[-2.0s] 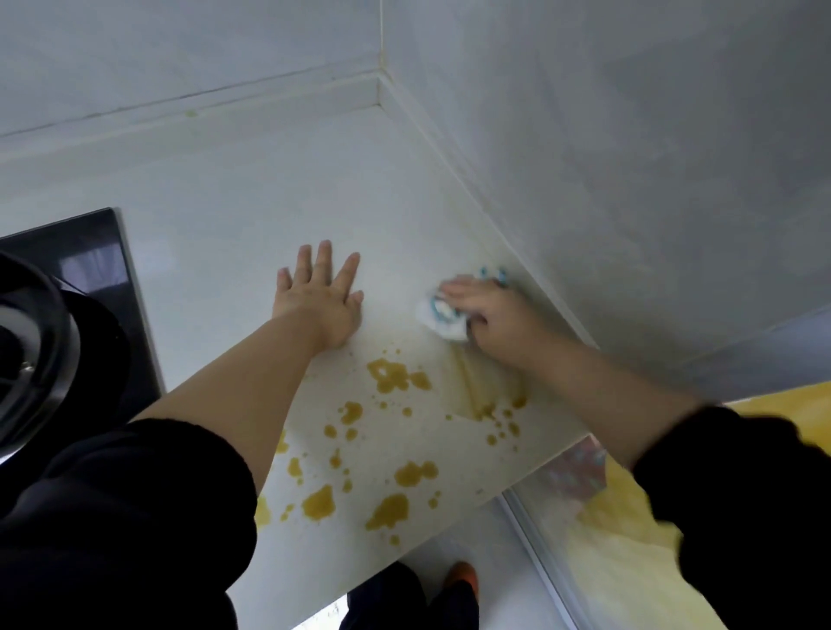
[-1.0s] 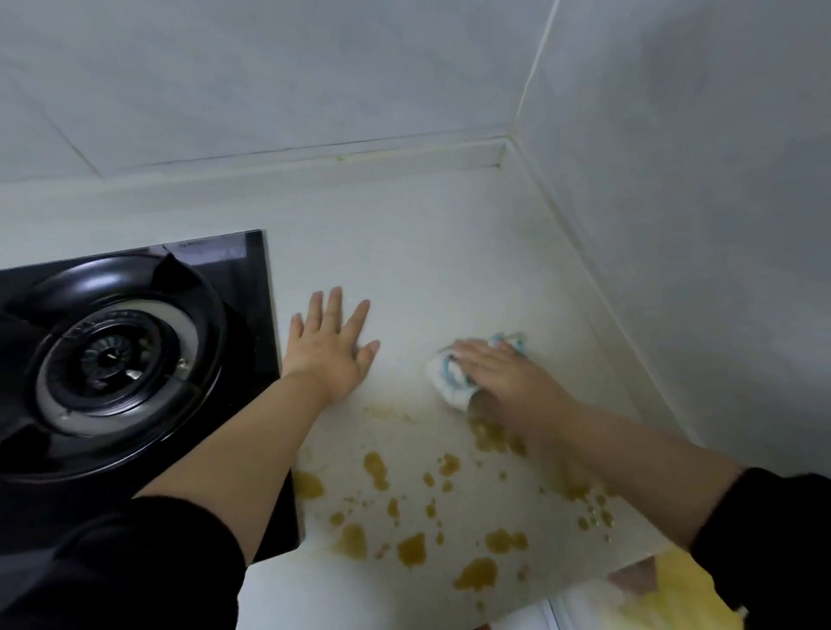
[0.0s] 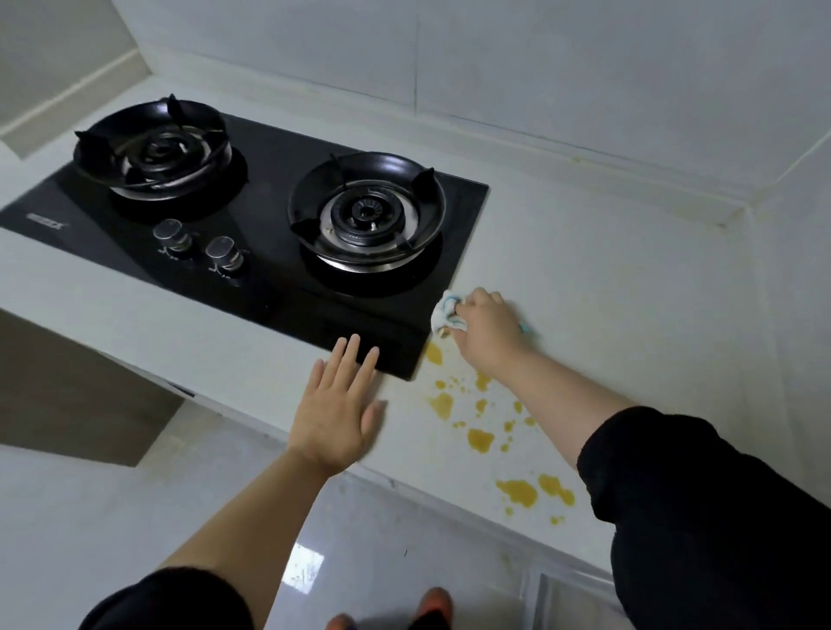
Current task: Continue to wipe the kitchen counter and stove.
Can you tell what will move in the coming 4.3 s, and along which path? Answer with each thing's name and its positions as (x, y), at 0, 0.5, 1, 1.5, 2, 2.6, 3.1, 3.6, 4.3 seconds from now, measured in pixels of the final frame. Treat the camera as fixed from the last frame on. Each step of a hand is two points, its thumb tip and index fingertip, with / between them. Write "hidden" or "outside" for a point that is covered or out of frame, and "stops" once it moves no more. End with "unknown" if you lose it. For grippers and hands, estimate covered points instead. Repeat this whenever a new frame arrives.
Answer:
white rag with teal trim: (451, 314) (445, 337) (504, 300) (441, 411) (335, 390) (407, 395) (342, 408) (411, 412) (568, 427)
left hand: (379, 394)/(368, 351) (378, 396)/(372, 346) (377, 395)/(375, 346) (375, 395)/(373, 347) (317, 418)/(304, 368) (321, 418)/(314, 365) (284, 446)/(299, 375) (336, 452)/(352, 388) (463, 459)/(472, 399)
right hand: (456, 323)/(454, 309) (460, 342)/(448, 332) (506, 306)/(501, 302) (459, 423)/(434, 410) (346, 399)/(343, 373) (407, 420)/(421, 390) (350, 436)/(357, 406) (414, 452)/(421, 403) (563, 466)/(573, 430)

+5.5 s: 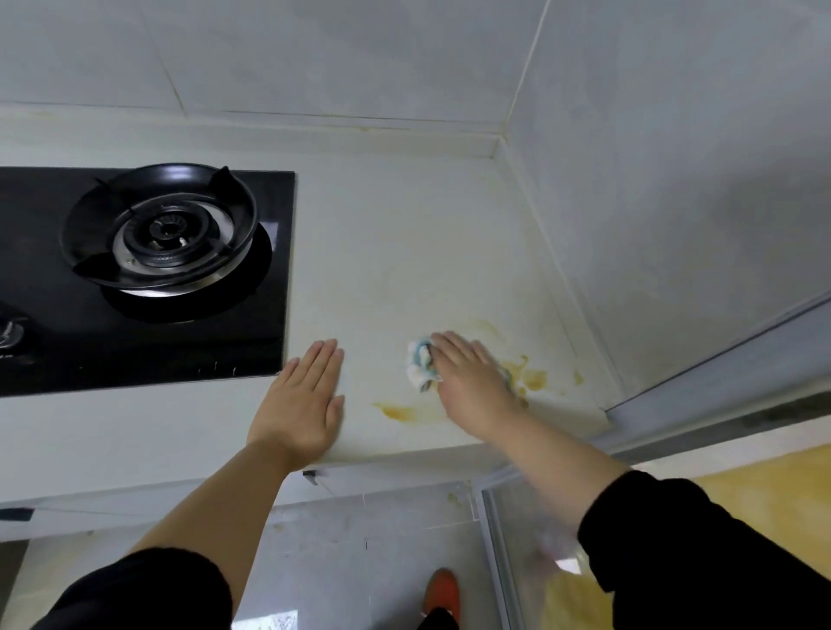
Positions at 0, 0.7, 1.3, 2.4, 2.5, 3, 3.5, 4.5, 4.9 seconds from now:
white rag with teal trim: (426, 362) (500, 360) (439, 367) (392, 394) (389, 384) (367, 375) (339, 385) (367, 409) (366, 360)
left hand: (337, 392)/(332, 349) (337, 391)/(333, 345) (338, 392)/(334, 346) (322, 364)/(341, 348) (315, 349)/(331, 338) (318, 364)/(320, 343) (341, 396)/(327, 347) (333, 357)/(342, 344) (318, 297)/(331, 309)
right hand: (445, 384)/(432, 350) (521, 394)/(505, 355) (443, 397)/(443, 353) (396, 387)/(382, 369) (393, 374)/(379, 353) (364, 353)/(350, 349) (356, 373)/(347, 366) (396, 358)/(402, 374) (388, 344)/(409, 339)

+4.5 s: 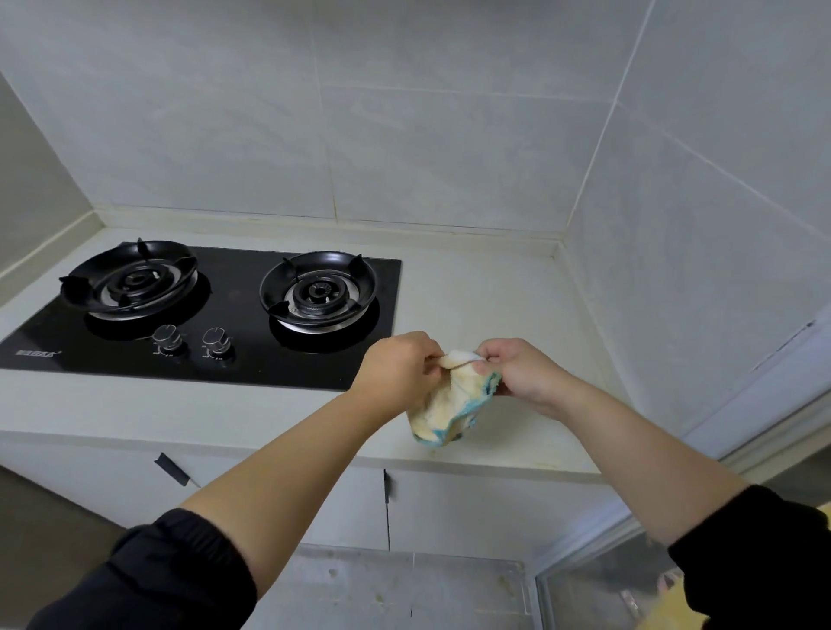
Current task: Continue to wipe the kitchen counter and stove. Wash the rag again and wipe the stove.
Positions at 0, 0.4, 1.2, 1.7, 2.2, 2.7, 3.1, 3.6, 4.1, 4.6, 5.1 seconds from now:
white rag with teal trim: (452, 396) (454, 367) (460, 349) (53, 440) outside hidden hidden hidden hidden hidden hidden
left hand: (435, 361)/(440, 356) (431, 325)/(437, 333) (410, 325)/(426, 332) outside outside unknown
right hand: (472, 368)/(476, 373) (468, 359)/(481, 356) (496, 311)/(499, 313) (56, 409)/(65, 381) outside unknown

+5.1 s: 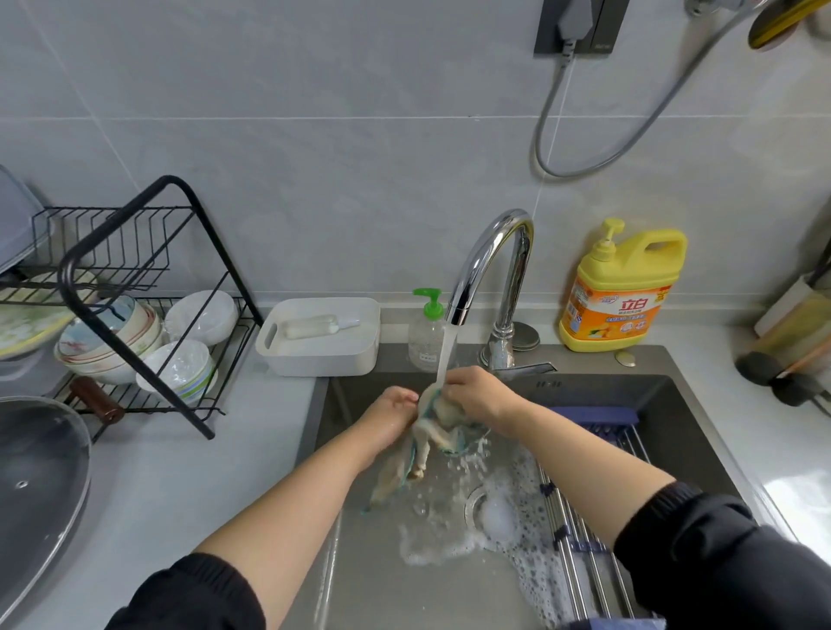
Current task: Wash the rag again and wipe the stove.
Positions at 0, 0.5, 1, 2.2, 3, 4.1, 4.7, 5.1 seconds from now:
white rag with teal trim: (426, 433) (426, 428) (435, 437) (420, 428) (436, 417) (439, 425) (439, 424) (439, 433)
left hand: (417, 405)/(427, 410) (399, 420)/(402, 437) (390, 392)/(392, 397) (426, 447)/(429, 382) (420, 351)/(435, 393) (428, 397)/(430, 396) (420, 374)/(440, 390) (430, 364)/(449, 397)
right hand: (448, 392)/(450, 403) (450, 387)/(451, 399) (508, 400)/(500, 405) (437, 392)/(422, 388) (464, 393)/(448, 404) (457, 402)/(447, 405) (450, 382)/(452, 390) (447, 375)/(443, 400)

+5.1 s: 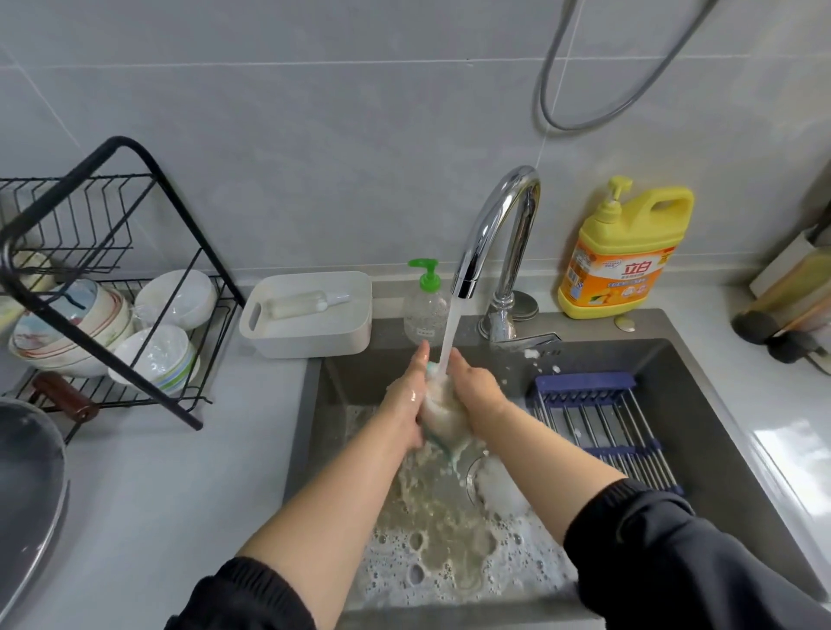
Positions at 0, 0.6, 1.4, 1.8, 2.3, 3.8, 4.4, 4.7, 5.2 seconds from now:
white rag with teal trim: (443, 410) (446, 391) (424, 399) (441, 419) (444, 382) (489, 402) (466, 408) (442, 423) (443, 377)
left hand: (431, 340)/(451, 373) (419, 355)/(421, 382) (408, 373)/(420, 381) (433, 354)/(451, 381) (413, 353)/(433, 376) (473, 416)/(475, 400) (409, 415)/(397, 411) (431, 376)/(438, 366) (451, 411)/(446, 405)
right hand: (449, 351)/(444, 376) (439, 412)/(437, 404) (434, 366)/(430, 375) (455, 362)/(454, 384) (433, 365)/(435, 377) (466, 330)/(469, 338) (513, 338)/(512, 344) (446, 399)/(432, 380) (470, 349)/(457, 346)

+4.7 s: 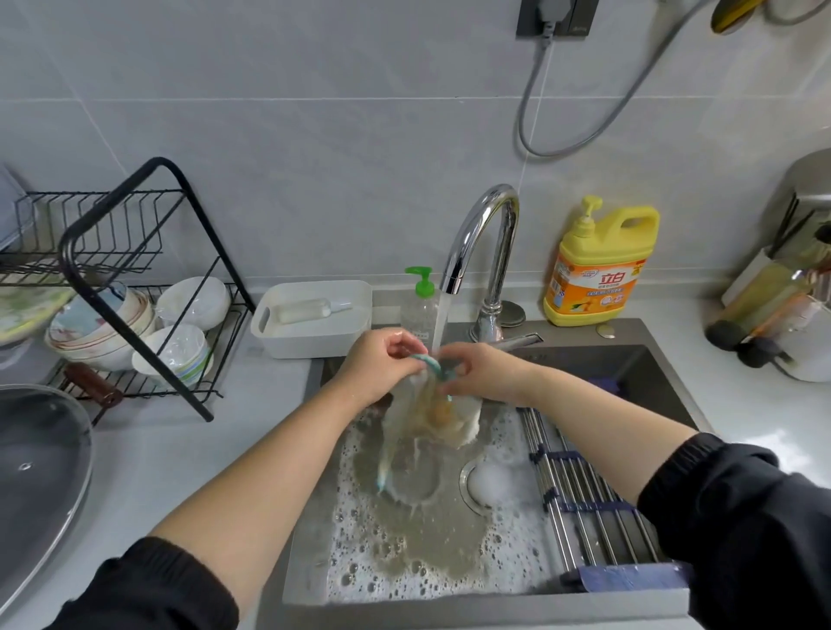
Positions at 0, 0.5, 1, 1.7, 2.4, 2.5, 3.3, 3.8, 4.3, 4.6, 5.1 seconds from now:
white rag with teal trim: (432, 407) (434, 367) (441, 396) (430, 392) (439, 381) (439, 382) (434, 398) (445, 375) (454, 405) (446, 424) (437, 434)
left hand: (424, 366)/(429, 354) (442, 401)/(437, 395) (441, 349)/(445, 360) (428, 369)/(432, 363) (439, 360)/(447, 362) (420, 354)/(436, 363) (430, 359)/(441, 375) (433, 345)/(453, 353) (455, 357)/(470, 373) (466, 374)/(482, 361) (421, 390)/(439, 393)
right hand: (436, 386)/(424, 370) (457, 340)/(445, 337) (459, 377)/(423, 386) (425, 407)/(436, 407) (458, 372)/(452, 391) (456, 363)/(448, 384) (431, 359)/(425, 380) (530, 335)/(516, 354) (469, 375)/(420, 407) (421, 436)/(410, 431) (443, 445)/(441, 450)

